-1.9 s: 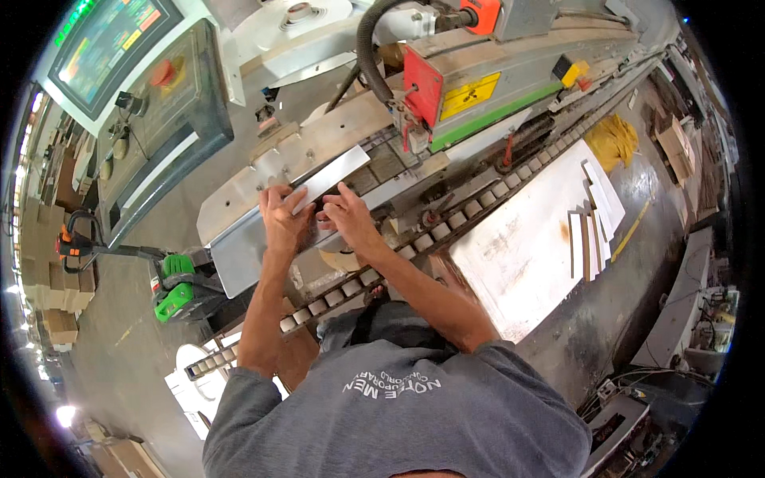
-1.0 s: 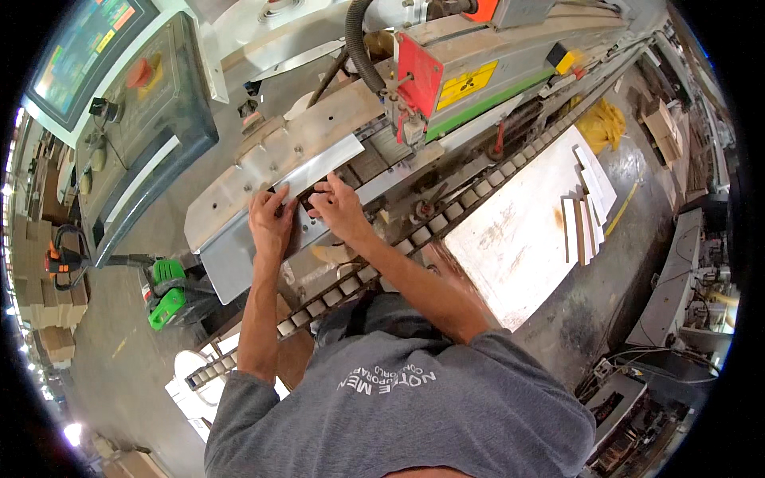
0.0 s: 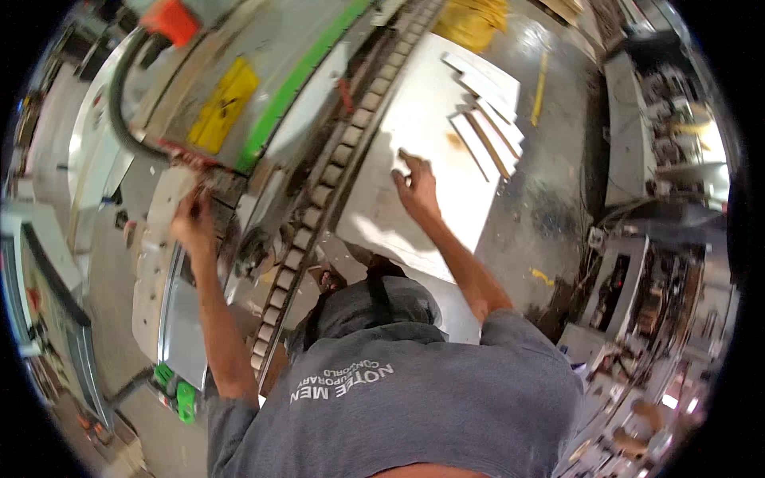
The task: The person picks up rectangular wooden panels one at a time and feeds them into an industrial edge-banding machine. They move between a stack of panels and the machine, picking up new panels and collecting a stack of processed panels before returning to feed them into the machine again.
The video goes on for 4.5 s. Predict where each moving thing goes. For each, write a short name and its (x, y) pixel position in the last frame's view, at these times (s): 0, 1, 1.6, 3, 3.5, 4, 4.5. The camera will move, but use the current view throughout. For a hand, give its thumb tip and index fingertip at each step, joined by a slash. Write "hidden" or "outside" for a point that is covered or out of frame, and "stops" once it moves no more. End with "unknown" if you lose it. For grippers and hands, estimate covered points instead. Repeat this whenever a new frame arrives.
narrow white wooden panel: (494, 142) (382, 200) (185, 271) (180, 234) (198, 194) hidden hidden
narrow white wooden panel: hidden hidden hidden hidden hidden (506, 123) (470, 135)
left hand: (209, 192)/(202, 183) (299, 270)/(280, 245) (207, 281)/(193, 269) (198, 257)/(186, 248) (220, 198)/(211, 190) (209, 236)/(203, 229) (223, 251)/(216, 242)
right hand: (399, 173)/(406, 152) (395, 178)/(381, 176) (216, 273)/(215, 248) (209, 242)/(214, 225) (254, 242)/(238, 218) (497, 127)/(520, 117) (471, 150)/(481, 135)

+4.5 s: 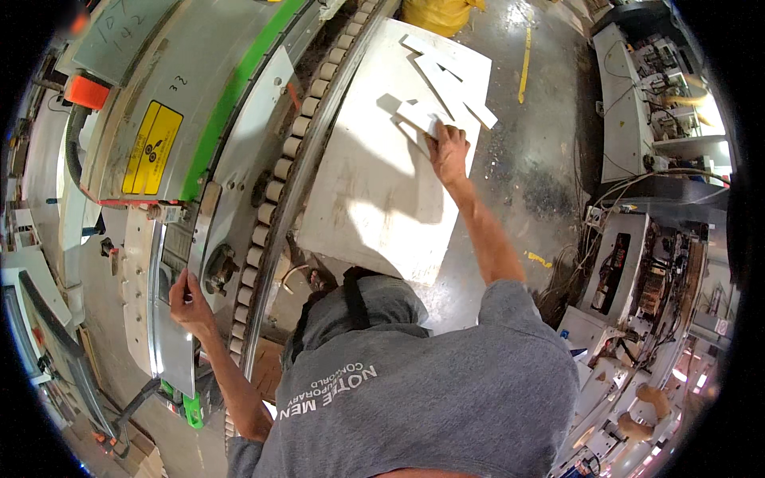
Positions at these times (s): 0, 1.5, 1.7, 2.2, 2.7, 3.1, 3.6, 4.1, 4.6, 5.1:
narrow white wooden panel: (428, 123) (163, 271) (162, 271) (164, 256) (175, 214) hidden hidden hidden hidden hidden
narrow white wooden panel: (455, 115) (455, 115) (455, 115) (455, 115) (455, 115) (419, 151) (311, 215) (153, 312) (144, 294) (143, 294)
left hand: (189, 277)/(183, 269) (171, 303)/(158, 300) (171, 305)/(158, 299) (171, 291)/(160, 285) (181, 229)/(172, 225) (174, 237)/(166, 229) (247, 284)/(227, 264) (190, 310)/(172, 300) (171, 303)/(157, 296) (171, 301)/(158, 295)
right hand: (430, 139)/(440, 122) (173, 284)/(176, 267) (170, 286)/(175, 275) (171, 275)/(179, 271) (208, 260)/(194, 243) (394, 158)/(405, 132) (328, 202)/(331, 180) (197, 305)/(194, 287) (171, 297)/(177, 280) (172, 296)/(177, 264)

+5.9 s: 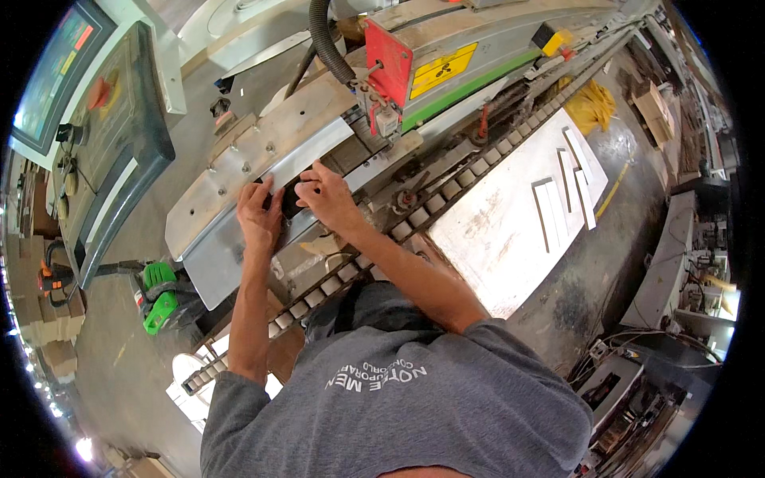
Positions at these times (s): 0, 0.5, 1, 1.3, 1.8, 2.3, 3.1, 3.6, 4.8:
narrow white wooden panel: (305, 155) (343, 128) hidden hidden hidden hidden hidden hidden hidden
narrow white wooden panel: (555, 213) (555, 213) (556, 210) (531, 205) (502, 237) (449, 228) (281, 174) (282, 172) hidden
left hand: (279, 192)/(271, 178) (327, 154)/(320, 141) (326, 152)/(321, 141) (309, 185)/(304, 175) (320, 196)/(315, 186) (406, 260)/(405, 224) (270, 207)/(261, 189) (263, 204)/(255, 190) (337, 137)/(334, 123)
right hand: (298, 185)/(306, 181) (345, 164)/(347, 146) (518, 206)/(535, 192) (516, 228)/(529, 209) (487, 243)/(494, 218) (471, 215)/(465, 188) (288, 194)/(299, 176) (283, 198)/(291, 185) (509, 211)/(521, 190)

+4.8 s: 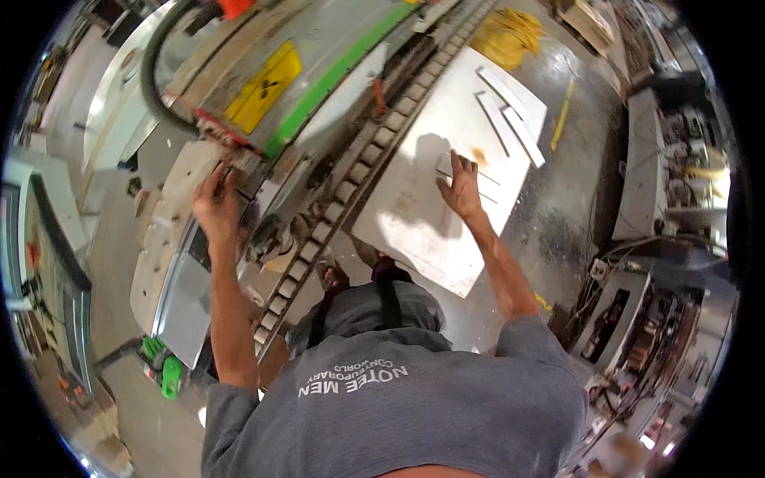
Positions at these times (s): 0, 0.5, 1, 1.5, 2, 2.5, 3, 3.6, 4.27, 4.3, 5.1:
narrow white wooden panel: (471, 182) (390, 200) (205, 241) (196, 231) (196, 230) (196, 227) (211, 191) hidden hidden hidden hidden
narrow white wooden panel: (524, 136) (524, 136) (524, 136) (524, 136) (524, 136) (524, 136) (524, 136) (528, 137) (503, 163) (505, 166) (212, 264)
left hand: (228, 181)/(220, 169) (309, 263)/(291, 234) (218, 267)/(197, 250) (202, 265)/(187, 259) (200, 264)/(188, 257) (199, 260)/(187, 253) (214, 216)/(207, 211) (219, 216)/(213, 209) (218, 234)/(212, 229) (216, 235)/(211, 230) (230, 285)/(207, 267)
right hand: (438, 178)/(445, 152) (403, 191)/(395, 181) (230, 260)/(231, 233) (213, 245)/(223, 215) (210, 248)/(217, 233) (209, 244)/(219, 240) (222, 218)/(222, 205) (498, 123)/(522, 120) (501, 176)/(510, 154) (502, 177)/(512, 156) (241, 283)/(235, 253)

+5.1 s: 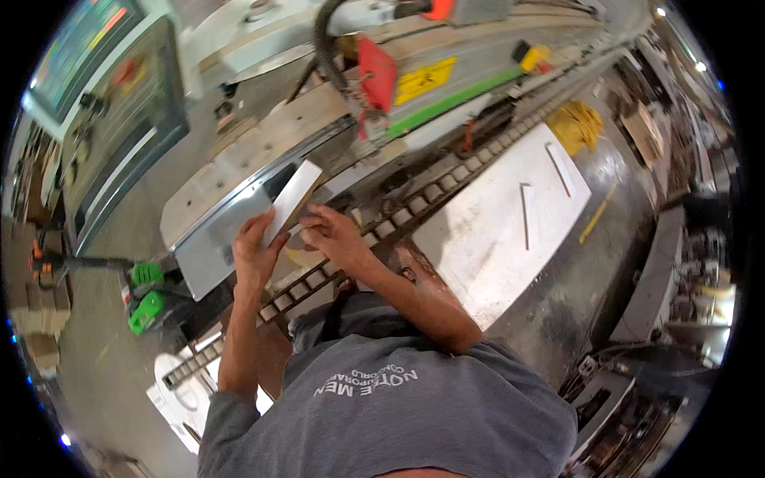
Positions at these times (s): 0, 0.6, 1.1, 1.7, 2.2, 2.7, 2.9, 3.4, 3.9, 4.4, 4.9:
narrow white wooden panel: (289, 203) (261, 182) (263, 177) (316, 140) hidden hidden hidden hidden hidden hidden hidden
narrow white wooden panel: (531, 216) (531, 216) (531, 216) (531, 216) (527, 213) (471, 221) (377, 208) (285, 171) (280, 171) (280, 170) (290, 164)
left hand: (285, 236)/(273, 209) (253, 218)/(242, 202) (251, 213)/(244, 201) (297, 176)/(292, 165) (329, 144)/(327, 130) (371, 246)/(365, 218) (360, 256)/(355, 223) (268, 205)/(262, 186) (259, 206)/(252, 191) (259, 204)/(251, 191) (267, 199)/(260, 185)
right hand: (303, 236)/(304, 210) (274, 205)/(279, 193) (273, 202)/(281, 200) (321, 166)/(325, 166) (503, 205)/(526, 192) (468, 229)/(474, 213) (371, 229)/(381, 199) (281, 198)/(297, 181) (276, 201)/(285, 194) (273, 198)/(284, 190) (283, 190)/(294, 184)

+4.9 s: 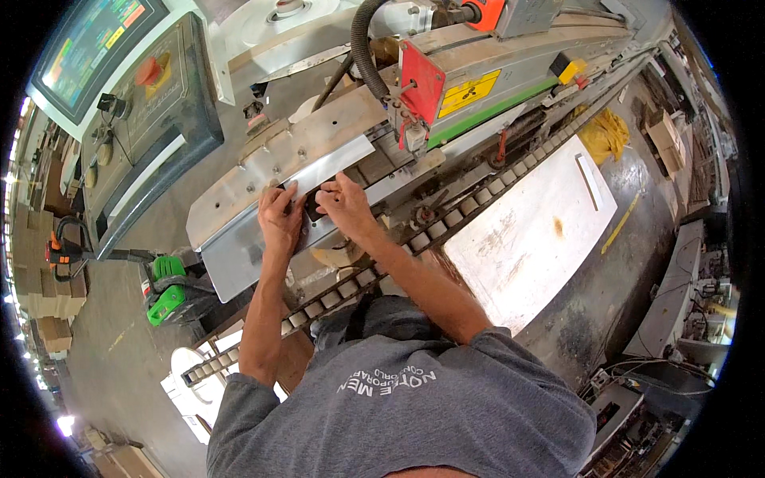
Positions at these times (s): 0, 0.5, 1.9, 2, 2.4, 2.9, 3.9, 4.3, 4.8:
narrow white wooden panel: (327, 166) (366, 143) hidden hidden hidden hidden hidden hidden hidden
narrow white wooden panel: (591, 180) (591, 180) (453, 212) (409, 201) (323, 179) (317, 172) (351, 152) (372, 138) hidden
left hand: (301, 199)/(294, 185) (345, 169)/(339, 158) (430, 256)/(423, 219) (389, 248)/(381, 213) (307, 206)/(300, 185) (294, 207)/(285, 193) (319, 188)/(312, 176) (372, 156)/(365, 144) (356, 279)/(351, 267)
right hand: (319, 191)/(329, 186) (360, 183)/(365, 163) (440, 241)/(439, 216) (396, 235)/(393, 214) (325, 208)/(336, 183) (318, 197)/(333, 177) (344, 177)/(348, 175) (382, 211)/(383, 186) (397, 298)/(390, 283)

